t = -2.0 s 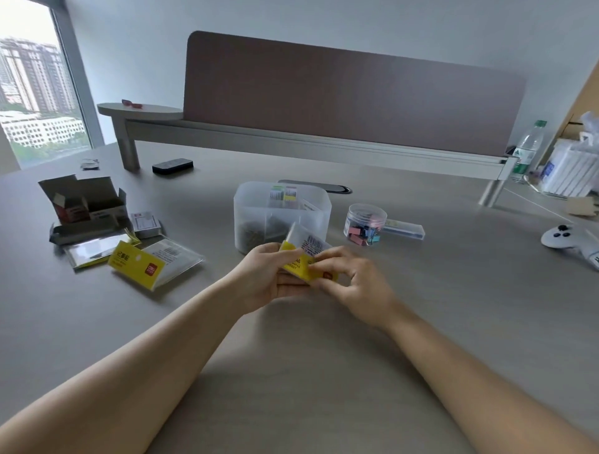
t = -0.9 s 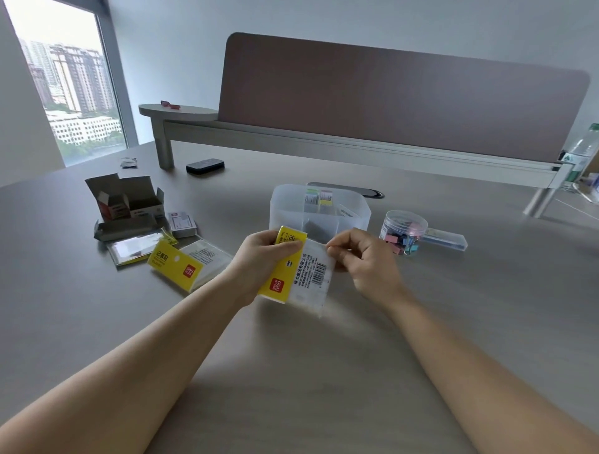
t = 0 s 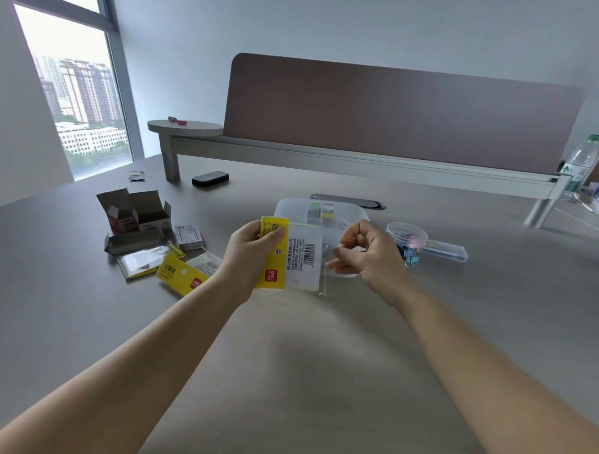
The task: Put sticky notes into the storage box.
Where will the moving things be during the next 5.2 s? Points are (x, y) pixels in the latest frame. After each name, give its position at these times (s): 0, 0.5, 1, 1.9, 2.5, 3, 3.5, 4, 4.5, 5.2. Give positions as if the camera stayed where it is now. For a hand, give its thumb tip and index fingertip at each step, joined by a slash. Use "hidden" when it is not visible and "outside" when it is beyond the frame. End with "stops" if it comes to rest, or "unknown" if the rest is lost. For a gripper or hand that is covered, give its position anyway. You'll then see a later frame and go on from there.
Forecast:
clear sticky-note packet with yellow header: (291, 256) (290, 192) (289, 168) (272, 178) (271, 177) (270, 177) (270, 180) (276, 184) (291, 177) (286, 170)
green and pink sticky-note pads: hidden hidden hidden (325, 189) (327, 188) (323, 193) (319, 194) (315, 217) (317, 211) (317, 211)
left hand: (283, 223)/(289, 227) (280, 166)/(288, 167) (281, 144)/(286, 148) (262, 157)/(266, 156) (262, 156)/(266, 155) (261, 154)/(266, 153) (261, 157)/(264, 157) (268, 162)/(271, 161) (283, 157)/(288, 156) (276, 152)/(281, 150)
right hand: (332, 248)/(342, 244) (317, 171)/(314, 182) (307, 151)/(310, 156) (332, 171)/(329, 177) (333, 167)/(331, 171) (319, 172)/(315, 175) (315, 176)/(313, 173) (316, 206)/(315, 204) (306, 173)/(304, 166) (305, 167)/(303, 171)

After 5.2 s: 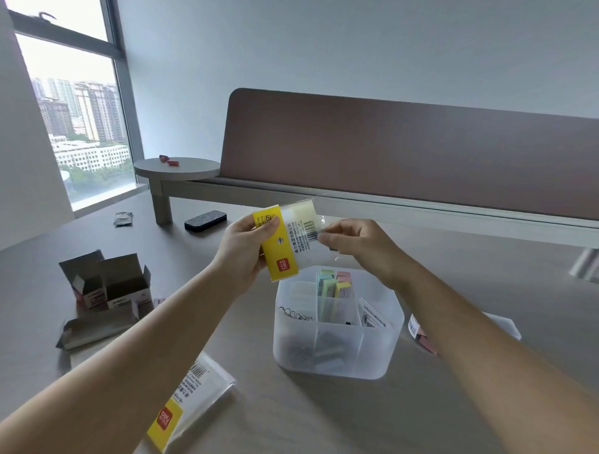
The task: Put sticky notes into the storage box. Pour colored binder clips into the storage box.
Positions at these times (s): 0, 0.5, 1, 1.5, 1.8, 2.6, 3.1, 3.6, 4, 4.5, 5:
clear sticky-note packet with yellow header: (291, 240) (296, 246) (270, 245) (270, 246) (266, 245) (264, 260) (201, 358) (191, 366) (199, 353) stops
second clear sticky-note packet with yellow header: (189, 398) (189, 398) (189, 398) (189, 398) (189, 398) (189, 398) (189, 398) (139, 374) (130, 364) (150, 370) (150, 370)
light blue sticky-note pad: hidden hidden (329, 249) (345, 271) (340, 270) (326, 295) stops
clear round plastic jar with label: (421, 335) (421, 335) (421, 335) (421, 335) (421, 335) (421, 335) (421, 335) (421, 335) (421, 335) (421, 335) (438, 341)
clear round jar lid: (441, 310) (441, 310) (441, 310) (441, 310) (441, 310) (441, 310) (441, 310) (441, 310) (441, 310) (441, 310) (442, 325)
bunch of colored binder clips: (425, 342) (425, 342) (425, 342) (425, 342) (425, 342) (425, 342) (425, 342) (425, 342) (425, 342) (425, 342) (434, 353)
left hand: (278, 215)/(284, 214) (282, 217)/(287, 220) (258, 217)/(262, 219) (255, 218)/(260, 219) (253, 218)/(257, 219) (251, 234)/(254, 234) (181, 327)/(174, 308) (238, 434)/(229, 373) (244, 418)/(224, 333) outside/(369, 400) outside/(371, 401)
right hand: (316, 236)/(312, 241) (312, 260)/(312, 258) (341, 245)/(338, 244) (353, 247)/(346, 253) (346, 242)/(338, 246) (331, 285)/(328, 275) (303, 451)/(294, 378) outside/(304, 402) outside/(323, 402) (463, 371)/(479, 334) (422, 351)/(444, 319)

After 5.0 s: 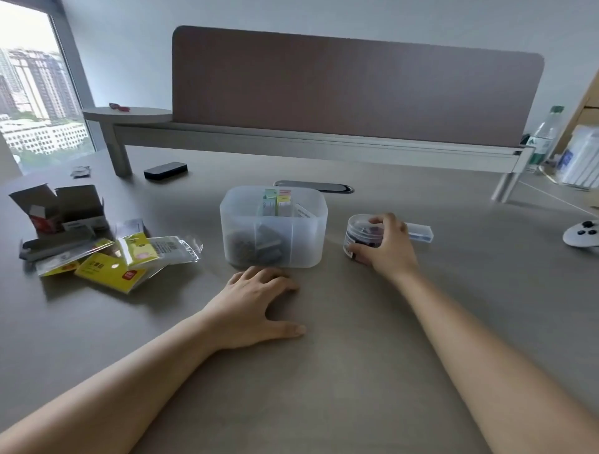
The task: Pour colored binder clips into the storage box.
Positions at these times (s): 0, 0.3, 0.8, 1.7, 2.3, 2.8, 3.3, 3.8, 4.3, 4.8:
clear round plastic jar with label: (363, 238) (344, 259) (273, 268) (241, 271) (226, 268) (201, 268) (218, 247) (282, 150) (299, 150) (301, 167)
clear round jar lid: (366, 225) (352, 245) (286, 253) (259, 254) (247, 250) (287, 281) (283, 298) stops
bunch of colored binder clips: (360, 248) (342, 274) (276, 281) (242, 281) (227, 280) (203, 273) (220, 252) (282, 156) (301, 150) (303, 166)
left hand: (309, 343)/(304, 279) (330, 311)/(303, 245) (283, 317)/(280, 261) (240, 315)/(254, 259) (223, 319)/(231, 260) (200, 310)/(203, 252) (211, 289)/(221, 232) (277, 138)/(282, 136) (296, 144)/(298, 130) (295, 167)/(300, 142)
right hand: (348, 244)/(368, 220) (327, 267)/(350, 234) (270, 259)/(292, 227) (250, 287)/(235, 229) (216, 264)/(230, 221) (263, 312)/(268, 254) (259, 238)/(258, 222) (307, 138)/(289, 142) (326, 161)/(319, 166) (319, 155)/(301, 162)

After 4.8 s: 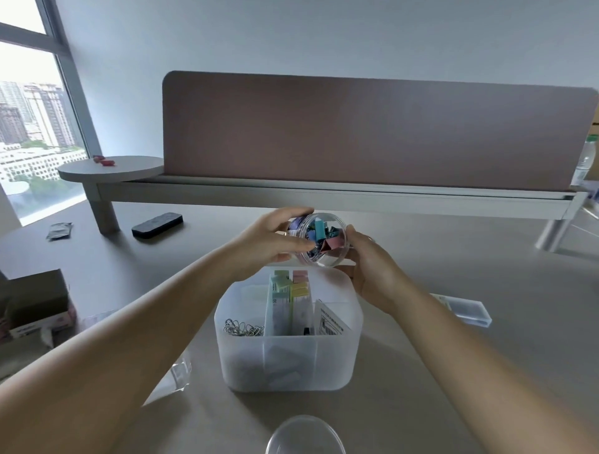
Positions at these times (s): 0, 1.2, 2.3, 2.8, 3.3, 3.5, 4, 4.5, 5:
bunch of colored binder clips: (321, 238) (326, 248) (326, 251) (326, 253) (330, 251) (330, 252) stops
left hand: (313, 243)/(317, 210) (314, 256)/(315, 204) (319, 259)/(318, 205) (321, 255)/(317, 205) (326, 260)/(320, 213) (325, 259)/(318, 215) (323, 258)/(319, 213) (318, 266)/(312, 221) (320, 267)/(315, 219)
right hand: (341, 225)/(318, 232) (342, 236)/(323, 232) (341, 222)/(324, 230) (341, 231)/(323, 233) (346, 228)/(336, 227) (345, 229)/(336, 227) (344, 230)/(336, 223) (340, 235)/(335, 224) (339, 233)/(341, 225)

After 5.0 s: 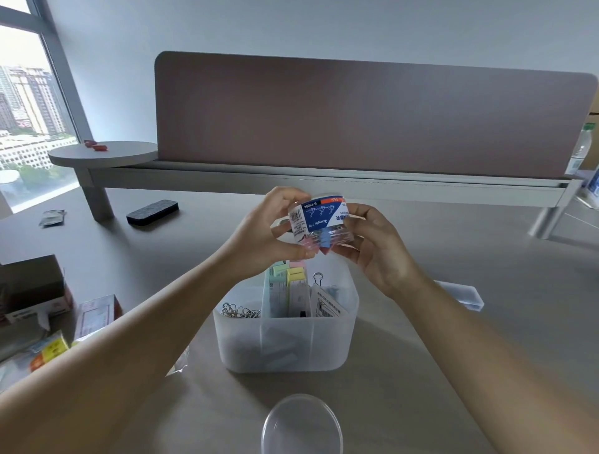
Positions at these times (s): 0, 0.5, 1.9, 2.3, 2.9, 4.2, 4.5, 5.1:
clear round plastic jar with label: (320, 221) (322, 225) (317, 224) (346, 229) (433, 381) (408, 408) stops
bunch of colored binder clips: (323, 239) (325, 241) (316, 282) stops
left hand: (317, 253)/(312, 204) (316, 252)/(314, 206) (311, 217)/(312, 209) (323, 189)/(327, 210) (345, 370)/(323, 291) (264, 348)/(240, 227) (261, 388)/(248, 237) (268, 385)/(247, 255)
right hand: (336, 219)/(338, 210) (336, 222)/(339, 212) (337, 216)/(333, 213) (375, 207)/(349, 204) (436, 331)/(439, 369) (330, 320)/(336, 301) (332, 335)/(332, 307) (318, 332)/(327, 293)

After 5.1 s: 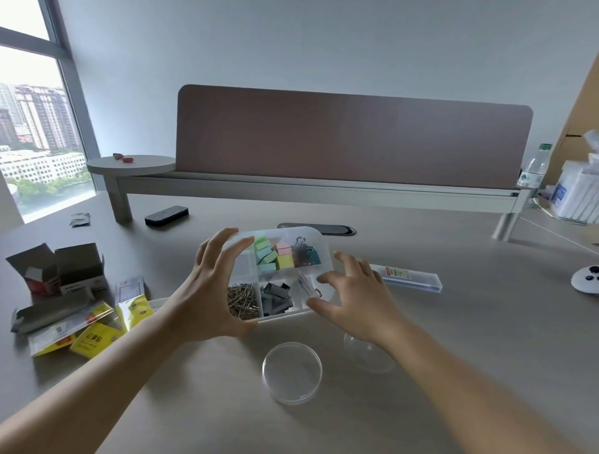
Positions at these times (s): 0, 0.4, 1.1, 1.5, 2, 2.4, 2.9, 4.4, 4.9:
clear sticky-note packet with yellow header: (145, 312) (145, 312) (145, 312) (145, 312) (145, 312) (145, 312) (145, 312) (134, 313) (95, 304)
second clear sticky-note packet with yellow header: (97, 340) (97, 340) (97, 340) (97, 340) (97, 340) (97, 340) (97, 340) (114, 346) (100, 343)
clear round plastic jar with label: (370, 350) (370, 350) (370, 350) (370, 350) (370, 350) (370, 350) (370, 350) (167, 342) (144, 326)
clear round jar lid: (292, 373) (292, 373) (292, 373) (292, 373) (292, 373) (292, 373) (292, 373) (105, 345) hidden
left hand: (267, 325)/(254, 234) (268, 323)/(253, 233) (264, 314)/(251, 227) (267, 320)/(253, 233) (265, 316)/(252, 229) (258, 290)/(258, 224) (257, 282)/(253, 218) (128, 368)/(109, 311) (150, 372)/(132, 294)
right hand: (305, 293)/(313, 269) (295, 297)/(312, 299) (312, 288)/(315, 291) (294, 295)/(308, 272) (309, 282)/(315, 285) (322, 218)/(322, 227) (305, 235)/(316, 226) (136, 342)/(187, 282) (187, 344)/(209, 302)

